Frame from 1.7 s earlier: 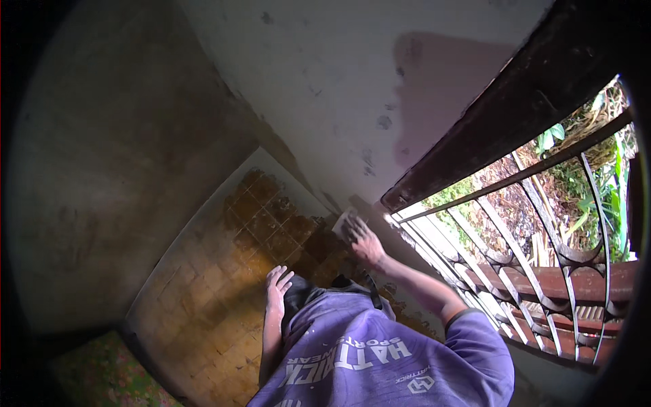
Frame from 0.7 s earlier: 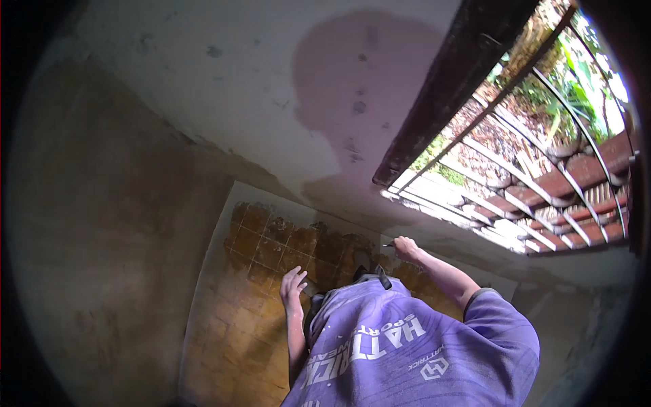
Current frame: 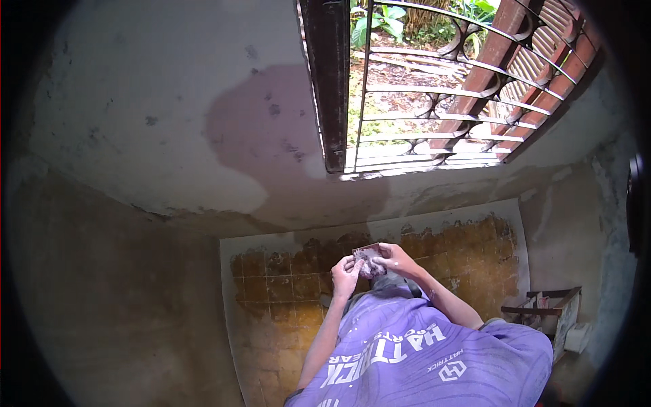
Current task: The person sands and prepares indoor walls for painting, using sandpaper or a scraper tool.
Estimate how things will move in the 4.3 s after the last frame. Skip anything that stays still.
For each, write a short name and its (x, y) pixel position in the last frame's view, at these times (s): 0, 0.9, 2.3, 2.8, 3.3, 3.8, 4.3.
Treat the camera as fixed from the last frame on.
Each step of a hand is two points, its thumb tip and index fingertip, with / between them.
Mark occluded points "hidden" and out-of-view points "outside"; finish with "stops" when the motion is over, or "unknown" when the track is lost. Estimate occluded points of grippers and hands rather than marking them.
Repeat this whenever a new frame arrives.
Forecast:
folded piece of sandpaper: (368, 259) (365, 223) (351, 190) (347, 211) (348, 202) (358, 205) (445, 240)
left hand: (362, 262)/(358, 258) (396, 274)/(387, 276) (415, 294)/(412, 294) (412, 293)/(410, 292) (411, 291)/(409, 289) (402, 301)/(400, 299) (389, 318)/(386, 315)
right hand: (374, 262)/(369, 253) (376, 228)/(366, 227) (354, 202)/(348, 200) (351, 216)/(342, 217) (350, 203)/(345, 202) (372, 213)/(358, 210) (452, 246)/(444, 243)

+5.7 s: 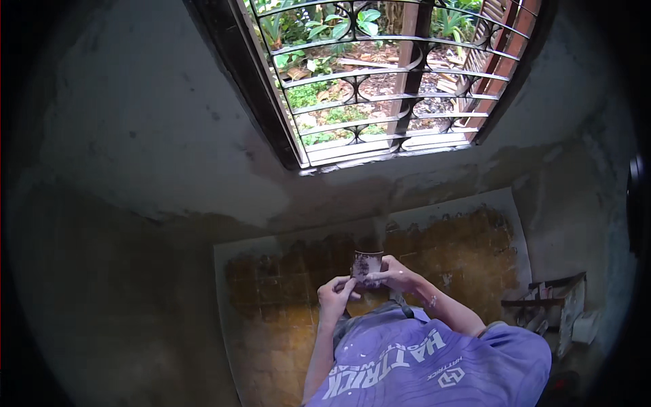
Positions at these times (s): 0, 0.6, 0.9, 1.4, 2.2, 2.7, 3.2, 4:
folded piece of sandpaper: (367, 268) (367, 258) (381, 234) (378, 175) (330, 197) (342, 191) (334, 205) (290, 199)
left hand: (353, 280)/(353, 278) (288, 241)/(286, 231) (305, 176)/(307, 160) (326, 140)/(318, 136) (317, 137)/(310, 142) (331, 137)/(323, 140) (334, 142)/(336, 135) (350, 141)/(343, 135)
right hand: (370, 275)/(362, 269) (372, 270)/(361, 252) (383, 235)/(377, 224) (371, 179)/(375, 176) (329, 195)/(336, 195) (340, 190)/(346, 191) (327, 199)/(333, 198) (290, 208)/(292, 199)

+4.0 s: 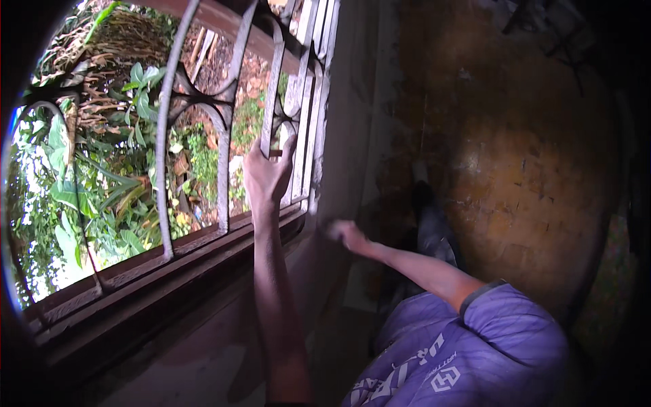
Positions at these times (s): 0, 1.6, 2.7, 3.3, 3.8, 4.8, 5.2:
folded piece of sandpaper: (335, 231) (332, 155) (366, 144) (429, 205) (454, 220) (453, 290) (445, 320)
left hand: (292, 139)/(276, 144) (279, 177)/(268, 172) (287, 157)/(266, 150) (425, 225)/(422, 219) (455, 241)/(454, 229) (509, 289)/(511, 278) (492, 328)/(489, 323)
right hand: (346, 234)/(335, 229) (334, 166)/(331, 160) (375, 152)/(360, 147) (440, 215)/(430, 210) (464, 213)/(443, 213) (461, 276)/(445, 299) (451, 315)/(435, 326)

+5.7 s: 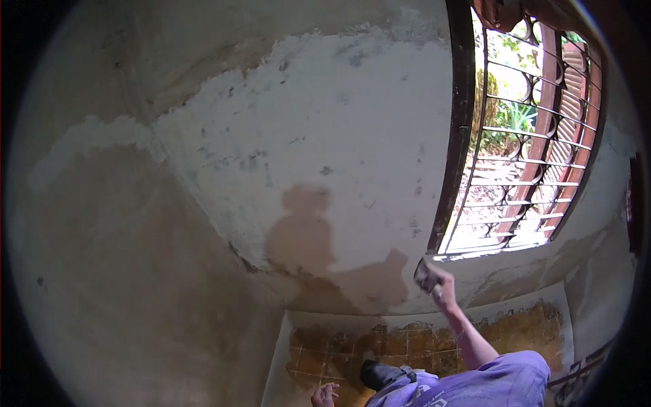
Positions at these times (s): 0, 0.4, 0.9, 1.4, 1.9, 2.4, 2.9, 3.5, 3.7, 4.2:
folded piece of sandpaper: (426, 276) (404, 151) (382, 126) (395, 133) (434, 131) (430, 113) (432, 94) (437, 50) (436, 92) (372, 157)
left hand: (332, 386)/(337, 386) (321, 336)/(325, 337) (309, 296)/(313, 300) (308, 270)/(310, 274) (314, 298)/(316, 296) (322, 301)/(325, 299) (335, 301)/(337, 299) (333, 302)/(336, 300) (336, 303)/(339, 301) (329, 313)/(331, 310)
right hand: (433, 282)/(425, 264) (407, 162)/(399, 144) (384, 134)/(376, 120) (408, 145)/(390, 124) (429, 143)/(431, 123) (431, 127)/(426, 104) (441, 115)/(428, 85) (447, 66)/(437, 45) (440, 103)/(435, 81) (371, 171)/(367, 151)

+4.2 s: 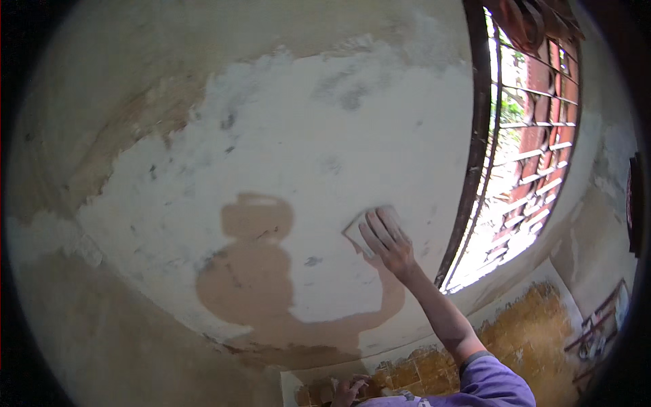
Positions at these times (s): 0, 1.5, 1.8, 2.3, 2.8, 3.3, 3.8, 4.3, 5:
folded piece of sandpaper: (370, 230) (308, 388) (352, 387) (441, 232) (376, 284) (343, 283) (324, 293) (324, 303) (321, 279)
left hand: (336, 379)/(337, 375) (299, 392)/(299, 389) (317, 392)/(316, 378) (296, 376)/(287, 360) (306, 381)/(290, 368) (295, 386)/(287, 377) (292, 385)/(283, 373) (292, 385)/(287, 377) (291, 393)/(284, 384)
right hand: (370, 246)/(363, 224) (310, 395)/(308, 387) (349, 389)/(352, 382) (439, 257)/(443, 227) (370, 295)/(358, 279) (353, 299)/(336, 278) (347, 307)/(322, 283) (340, 319)/(319, 300) (339, 299)/(315, 276)

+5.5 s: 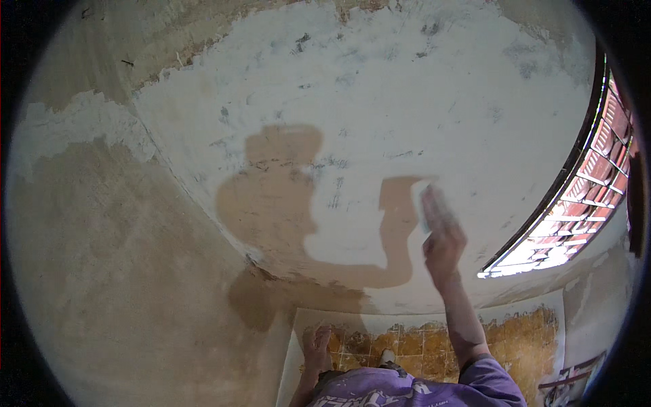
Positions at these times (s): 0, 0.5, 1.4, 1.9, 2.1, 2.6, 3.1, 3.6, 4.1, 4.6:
folded piece of sandpaper: (427, 203) (397, 211) (388, 234) (417, 218) (466, 181) (507, 182) (501, 231) (409, 303) (405, 317) (435, 253)
left hand: (327, 335)/(324, 326) (327, 331)/(323, 321) (329, 331)/(326, 323) (332, 325)/(332, 322) (334, 328)/(334, 324) (333, 328)/(332, 321) (342, 328)/(342, 324) (365, 333)/(364, 327) (396, 324)/(388, 319) (336, 348)/(336, 345)
right hand: (434, 233)/(419, 197) (410, 236)/(395, 207) (406, 246)/(399, 219) (438, 239)/(431, 206) (460, 214)/(461, 178) (490, 211)/(495, 177) (489, 251)/(492, 224) (416, 307)/(413, 303) (411, 319)/(406, 311) (434, 269)/(428, 251)

